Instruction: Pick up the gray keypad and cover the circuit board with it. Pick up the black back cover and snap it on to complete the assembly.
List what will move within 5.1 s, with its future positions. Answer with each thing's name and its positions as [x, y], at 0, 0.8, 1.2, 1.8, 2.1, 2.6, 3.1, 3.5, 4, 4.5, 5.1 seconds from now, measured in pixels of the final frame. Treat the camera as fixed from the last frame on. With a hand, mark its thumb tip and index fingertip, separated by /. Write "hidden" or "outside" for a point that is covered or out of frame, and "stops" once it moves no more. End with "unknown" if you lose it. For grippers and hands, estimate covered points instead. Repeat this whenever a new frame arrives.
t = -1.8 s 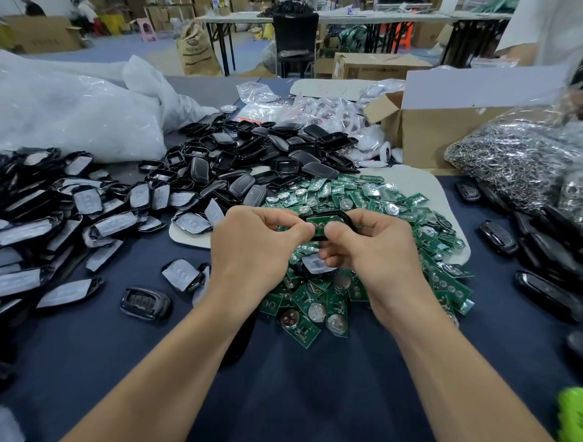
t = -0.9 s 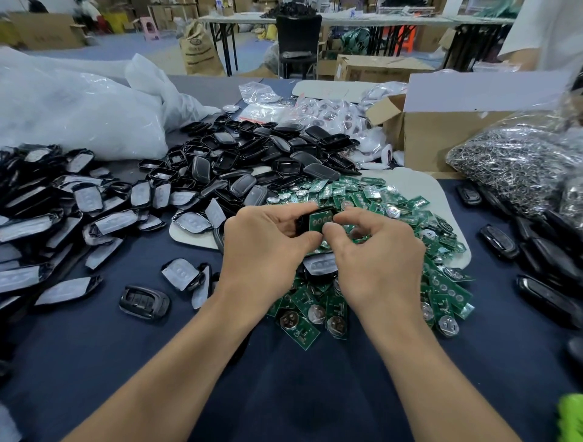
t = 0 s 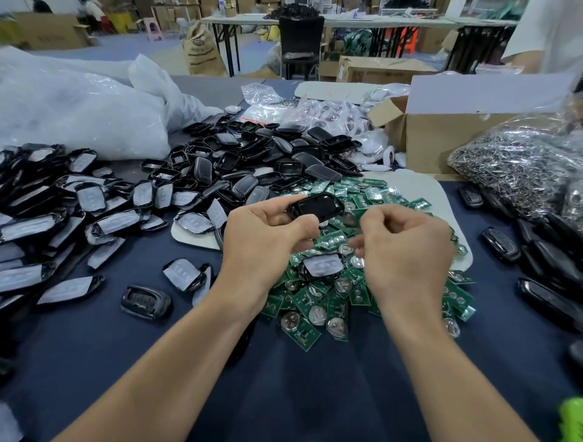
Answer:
black key fob housing: [315, 207] [308, 202] [322, 210] [328, 213] [322, 219] [316, 229] [297, 213] [312, 222] [314, 214] [328, 224] [314, 213]
green circuit board: [353, 218] [352, 224] [332, 224] [331, 224] [330, 226] [325, 233] [298, 211] [313, 222] [315, 215] [329, 223] [315, 213]
black cover with gray keypad: [322, 265] [322, 265] [322, 265] [322, 265] [322, 265] [322, 265] [322, 265] [307, 270] [336, 235] [341, 242] [331, 224]
left hand: [316, 223]/[304, 195] [302, 215]/[300, 202] [306, 221]/[324, 206] [315, 227]/[330, 216] [322, 230]/[322, 218] [325, 229]/[332, 217] [301, 219]/[297, 209] [312, 228]/[303, 219] [316, 224]/[314, 209] [328, 239]/[324, 221] [318, 232]/[308, 220]
right hand: [373, 210]/[358, 226] [336, 224]/[341, 206] [341, 216]/[343, 217] [346, 210]/[351, 220] [341, 210]/[347, 225] [333, 221]/[334, 216] [331, 236]/[344, 265] [313, 252]/[329, 254] [348, 232]/[355, 220] [346, 230]/[349, 219] [335, 237]/[328, 196]

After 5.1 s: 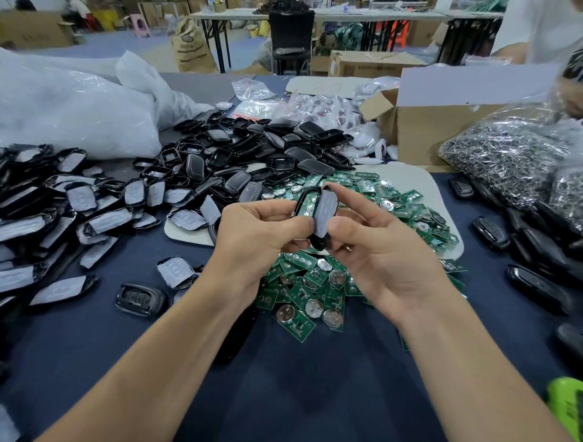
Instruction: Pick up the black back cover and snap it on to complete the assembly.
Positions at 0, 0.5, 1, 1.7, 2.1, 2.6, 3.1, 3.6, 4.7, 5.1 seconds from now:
black key fob housing: [307, 206] [306, 204] [310, 208] [328, 211] [331, 215] [320, 217] [318, 215] [307, 207] [310, 217] [307, 214]
black cover with gray keypad: [323, 216] [329, 222] [329, 220] [335, 210] [337, 210] [325, 216] [323, 213] [312, 206] [314, 217] [312, 213]
left hand: [312, 225]/[301, 214] [307, 220]/[305, 209] [311, 222]/[308, 208] [317, 218]/[329, 201] [316, 229]/[325, 214] [306, 215]/[328, 216] [309, 218]/[315, 192] [303, 216]/[301, 193] [306, 226]/[304, 203] [309, 221]/[310, 194]
right hand: [328, 229]/[320, 189] [333, 238]/[334, 199] [329, 232]/[333, 200] [320, 228]/[340, 205] [317, 227]/[339, 203] [308, 230]/[317, 198] [310, 229]/[310, 196] [306, 229]/[306, 198] stops

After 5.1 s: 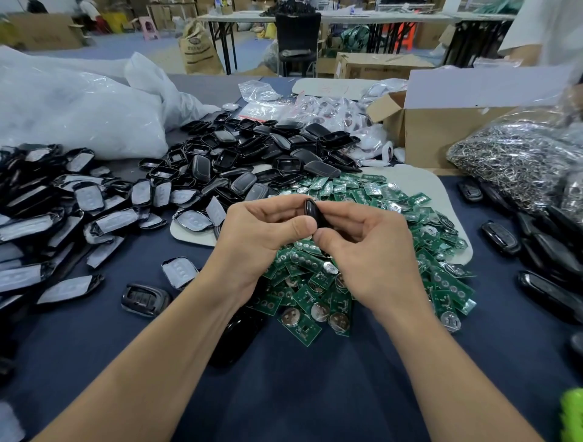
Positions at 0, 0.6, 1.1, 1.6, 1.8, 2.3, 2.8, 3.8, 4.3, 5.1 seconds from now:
black key fob housing: [314, 216] [315, 237] [320, 234] [330, 234] [331, 231] [336, 232] [329, 222] [327, 217] [324, 229] [317, 218]
black cover with gray keypad: [319, 216] [320, 234] [322, 230] [331, 229] [332, 227] [339, 230] [331, 219] [329, 215] [326, 226] [318, 215]
left hand: [316, 223]/[317, 196] [300, 213]/[309, 211] [305, 217]/[313, 212] [305, 229]/[313, 217] [311, 229]/[321, 213] [319, 230]/[325, 216] [317, 224]/[321, 204] [323, 221]/[331, 204] [316, 225]/[324, 231] [323, 221]/[329, 215]
right hand: [311, 233]/[310, 202] [307, 243]/[295, 205] [324, 227]/[320, 220] [325, 229]/[316, 218] [324, 226]/[317, 214] [321, 226]/[318, 216] [325, 228]/[322, 211] [330, 224]/[330, 214] [325, 235]/[332, 236] [328, 227]/[335, 223]

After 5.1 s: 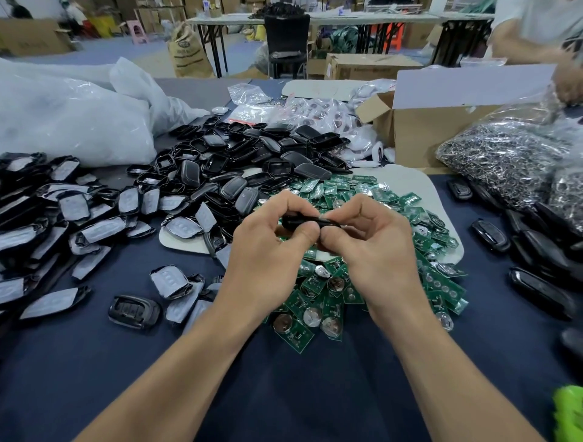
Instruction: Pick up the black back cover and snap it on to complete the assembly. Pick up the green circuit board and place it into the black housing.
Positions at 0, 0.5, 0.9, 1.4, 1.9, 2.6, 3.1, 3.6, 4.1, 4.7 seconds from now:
black key fob housing: [308, 222] [305, 224] [322, 207] [336, 221] [477, 142] hidden hidden hidden hidden hidden
black cover with gray keypad: [309, 219] [305, 221] [325, 204] [337, 218] [479, 138] hidden hidden hidden hidden hidden
left hand: [314, 225]/[320, 218] [317, 223]/[319, 215] [314, 221]/[322, 192] [322, 232]/[332, 199] [298, 207]/[302, 194] [233, 200]/[241, 188] [241, 194]/[243, 194] [309, 208]/[314, 194] [316, 221]/[318, 199] [309, 234]/[307, 186]
right hand: [319, 231]/[325, 227] [318, 232]/[326, 233] [316, 228]/[302, 223] [329, 231]/[321, 211] [427, 168]/[416, 163] [325, 226]/[314, 227] [355, 220]/[350, 235] [357, 212]/[350, 210] [346, 218]/[351, 209] [361, 210]/[359, 200]

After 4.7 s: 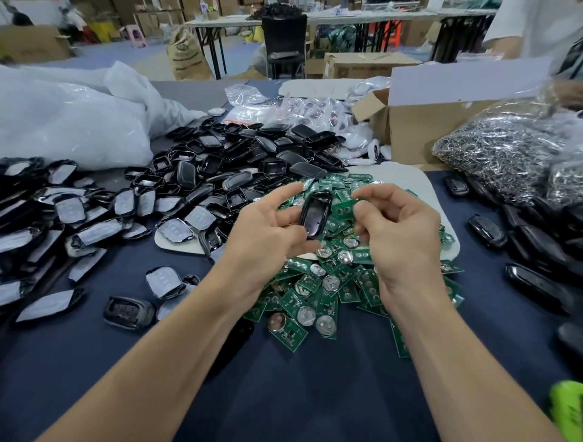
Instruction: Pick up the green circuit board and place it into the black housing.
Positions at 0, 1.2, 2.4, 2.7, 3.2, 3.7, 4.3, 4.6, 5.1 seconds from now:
black key fob housing: [315, 214] [311, 221] [312, 227] [310, 228] [318, 215] [317, 218] [317, 217] [315, 219] [311, 207]
green circuit board: [345, 209] [323, 213] [319, 223] [317, 226] [316, 218] [319, 222] [320, 219] [318, 221] [314, 210]
left hand: [303, 233]/[300, 185] [320, 227]/[325, 198] [301, 214]/[314, 210] [302, 219]/[314, 212] [310, 227]/[310, 208] [311, 227]/[312, 211] [312, 221]/[314, 204] [309, 220]/[312, 205] [306, 214]/[302, 199]
right hand: [355, 208]/[351, 198] [329, 216]/[329, 214] [328, 215]/[328, 217] [323, 220]/[327, 228] [315, 209]/[348, 210] [327, 226]/[329, 218] [332, 213]/[330, 217] [330, 216]/[327, 217] [334, 211]/[336, 199]

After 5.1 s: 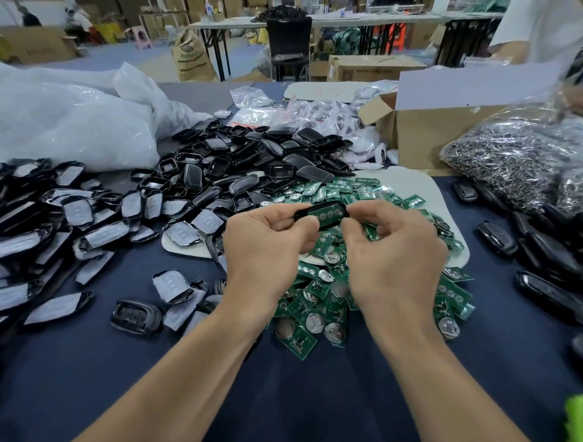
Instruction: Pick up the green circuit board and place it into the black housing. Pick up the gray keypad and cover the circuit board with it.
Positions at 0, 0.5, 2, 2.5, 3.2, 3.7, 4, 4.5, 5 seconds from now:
black key fob housing: [321, 213] [322, 216] [316, 226] [320, 226] [252, 199] [223, 188] [235, 193] [275, 211] [305, 212]
green circuit board: [323, 216] [326, 217] [320, 232] [321, 226] [253, 196] [224, 184] [236, 188] [279, 204] [306, 214]
black cover with gray keypad: [223, 262] [223, 262] [223, 262] [223, 262] [223, 262] [216, 272] [239, 280] [293, 235] [312, 243]
left hand: [315, 219]/[312, 205] [318, 224]/[317, 210] [316, 237]/[319, 224] [308, 229]/[320, 237] [247, 203]/[254, 202] [223, 192]/[229, 188] [232, 197]/[242, 193] [271, 212]/[270, 203] [294, 223]/[295, 215]
right hand: [343, 217]/[346, 205] [337, 221]/[342, 212] [330, 223]/[331, 219] [338, 223]/[327, 214] [256, 289]/[252, 258] [273, 296]/[235, 278] [258, 297]/[254, 282] [328, 224]/[313, 230] [339, 223]/[328, 234]

